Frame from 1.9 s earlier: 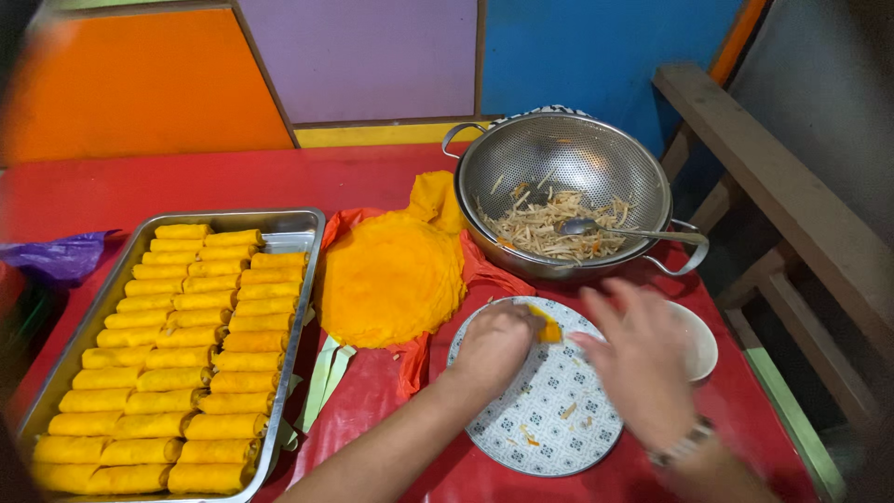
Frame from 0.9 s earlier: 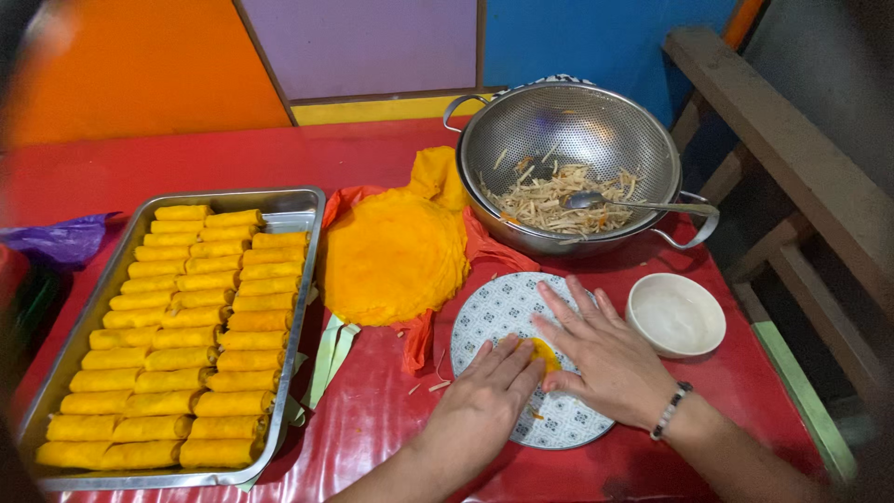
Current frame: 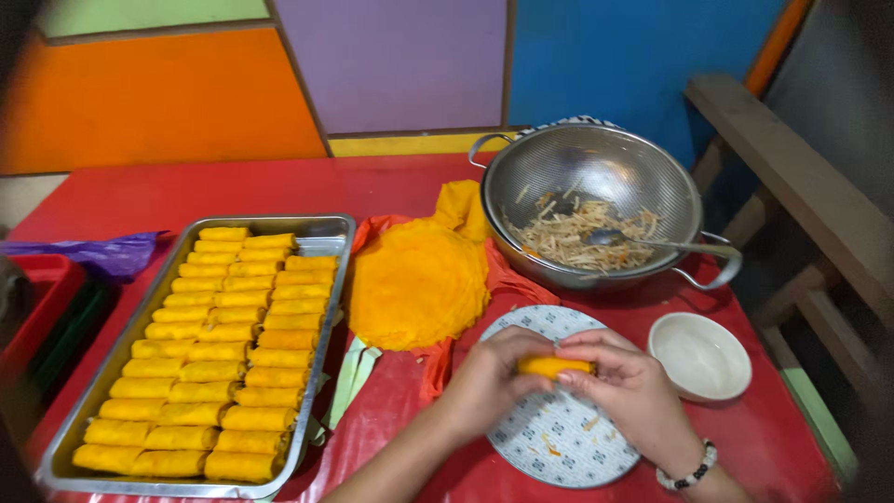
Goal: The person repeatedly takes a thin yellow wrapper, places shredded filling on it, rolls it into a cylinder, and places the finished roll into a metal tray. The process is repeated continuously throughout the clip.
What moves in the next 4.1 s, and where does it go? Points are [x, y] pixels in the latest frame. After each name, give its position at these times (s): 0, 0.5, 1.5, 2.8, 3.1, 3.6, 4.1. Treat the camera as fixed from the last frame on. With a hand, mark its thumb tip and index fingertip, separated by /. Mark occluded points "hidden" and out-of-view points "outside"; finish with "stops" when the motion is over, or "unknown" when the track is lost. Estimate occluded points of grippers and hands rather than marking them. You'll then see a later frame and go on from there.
finished yellow spring roll: [555, 367] [451, 285] hidden [314, 249] stops
thin yellow wrapper: [416, 284] [416, 284] [416, 284] [421, 285] [417, 285] [425, 289] [540, 342]
left hand: [548, 389]/[551, 353] [452, 299]/[443, 278] [304, 249]/[315, 243] [394, 242]/[399, 229] [406, 238]/[407, 235] [429, 238]/[423, 236] [514, 289]/[513, 220]
right hand: [568, 377]/[558, 354] [582, 388]/[583, 343] [536, 368]/[533, 340] [539, 352]/[540, 342] [530, 345]/[523, 336] [494, 311]/[480, 307] [552, 288]/[527, 297]

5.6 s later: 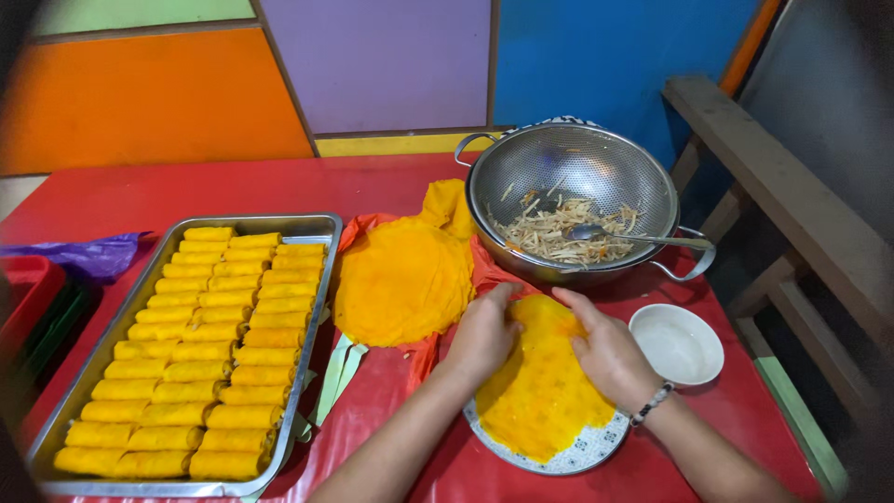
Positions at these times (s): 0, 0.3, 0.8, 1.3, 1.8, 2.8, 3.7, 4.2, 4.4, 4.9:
metal spoon: [636, 238] [636, 238] [634, 203] [618, 209] [614, 210] [639, 217] [608, 354] [654, 234] [629, 238] [629, 238]
portion of shredded filling: hidden hidden hidden hidden [562, 233] [592, 225] [560, 391] stops
left hand: [516, 327]/[517, 286] [505, 319]/[504, 281] [503, 323]/[504, 299] [486, 337]/[503, 302] [484, 334]/[501, 301] [493, 322]/[504, 305] [549, 394]/[563, 375] [557, 400]/[555, 376] [549, 402]/[550, 385] [534, 413]/[547, 358]
right hand: [576, 339]/[560, 289] [573, 314]/[554, 279] [626, 210]/[613, 207] [591, 220]/[589, 222] [545, 234]/[599, 232] [586, 219]/[643, 236] [563, 399]/[586, 363] [633, 225]/[616, 222] [585, 330]/[575, 309] [551, 422]/[549, 337]

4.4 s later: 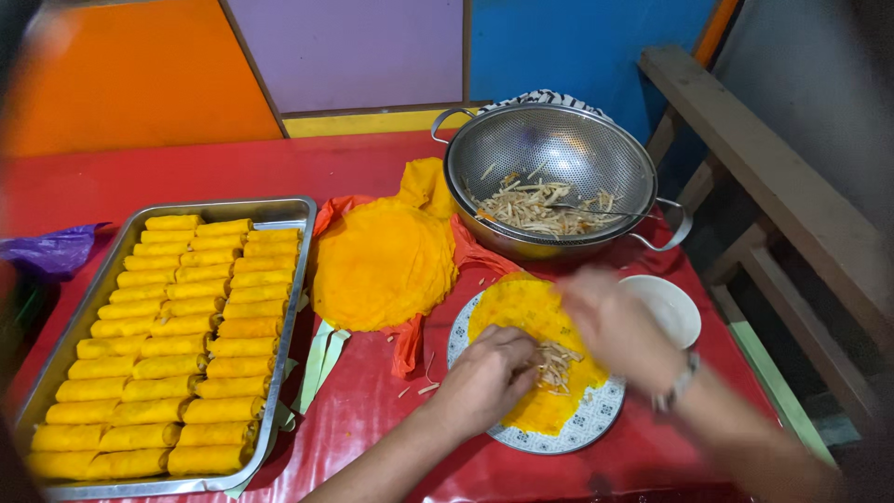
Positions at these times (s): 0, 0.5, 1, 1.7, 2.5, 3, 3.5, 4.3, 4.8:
thin yellow wrapper: [538, 352] [540, 354] [533, 352] [533, 352] [534, 352] [536, 334] [533, 326] [527, 326] [524, 317]
left hand: [534, 381]/[534, 363] [519, 392]/[531, 337] [527, 389]/[539, 352] [532, 397]/[538, 355] [535, 365]/[543, 349] [533, 382]/[543, 376] [525, 361]/[527, 362] [522, 380]/[519, 363] [520, 348]/[518, 343]
right hand: [569, 307]/[558, 287] [536, 399]/[532, 316] [544, 386]/[537, 316] [546, 399]/[535, 313] [566, 406]/[551, 389] [554, 392]/[546, 366] [544, 373]/[539, 343] [535, 373]/[531, 312] [533, 360]/[532, 335]

